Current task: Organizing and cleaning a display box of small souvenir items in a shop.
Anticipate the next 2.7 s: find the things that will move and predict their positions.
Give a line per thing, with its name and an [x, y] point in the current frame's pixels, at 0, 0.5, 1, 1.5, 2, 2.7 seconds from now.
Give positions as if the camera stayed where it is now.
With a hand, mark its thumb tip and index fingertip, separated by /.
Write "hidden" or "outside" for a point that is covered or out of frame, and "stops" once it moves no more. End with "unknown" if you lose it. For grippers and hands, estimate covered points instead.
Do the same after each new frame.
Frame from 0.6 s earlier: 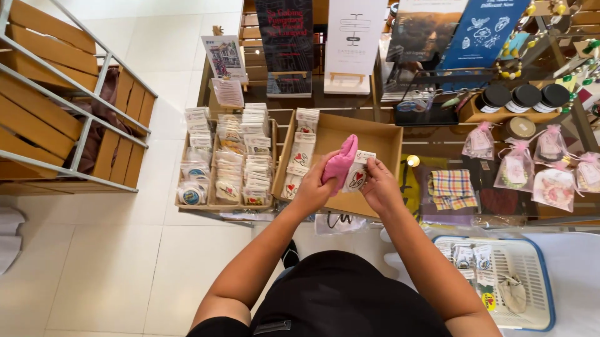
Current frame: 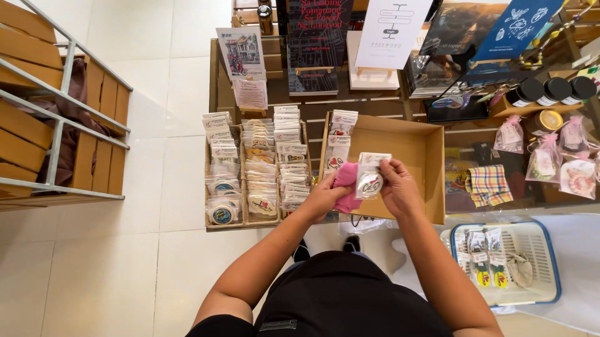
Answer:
pink cleaning cloth: [346, 185] [317, 141] [317, 153] [311, 159] [316, 169] [416, 227]
white souvenir packet with red heart design: [371, 175] [365, 163] [338, 195] [333, 195] [329, 199] [329, 199]
left hand: [349, 189]/[348, 175] [319, 151]/[310, 133] [320, 162]/[309, 143] [314, 168]/[307, 149] [318, 180]/[312, 161] [417, 240]/[413, 218]
right hand: [386, 162]/[387, 160] [375, 150]/[378, 148] [347, 180]/[351, 175] [345, 184]/[347, 176] [349, 187]/[352, 177] [445, 215]/[438, 204]

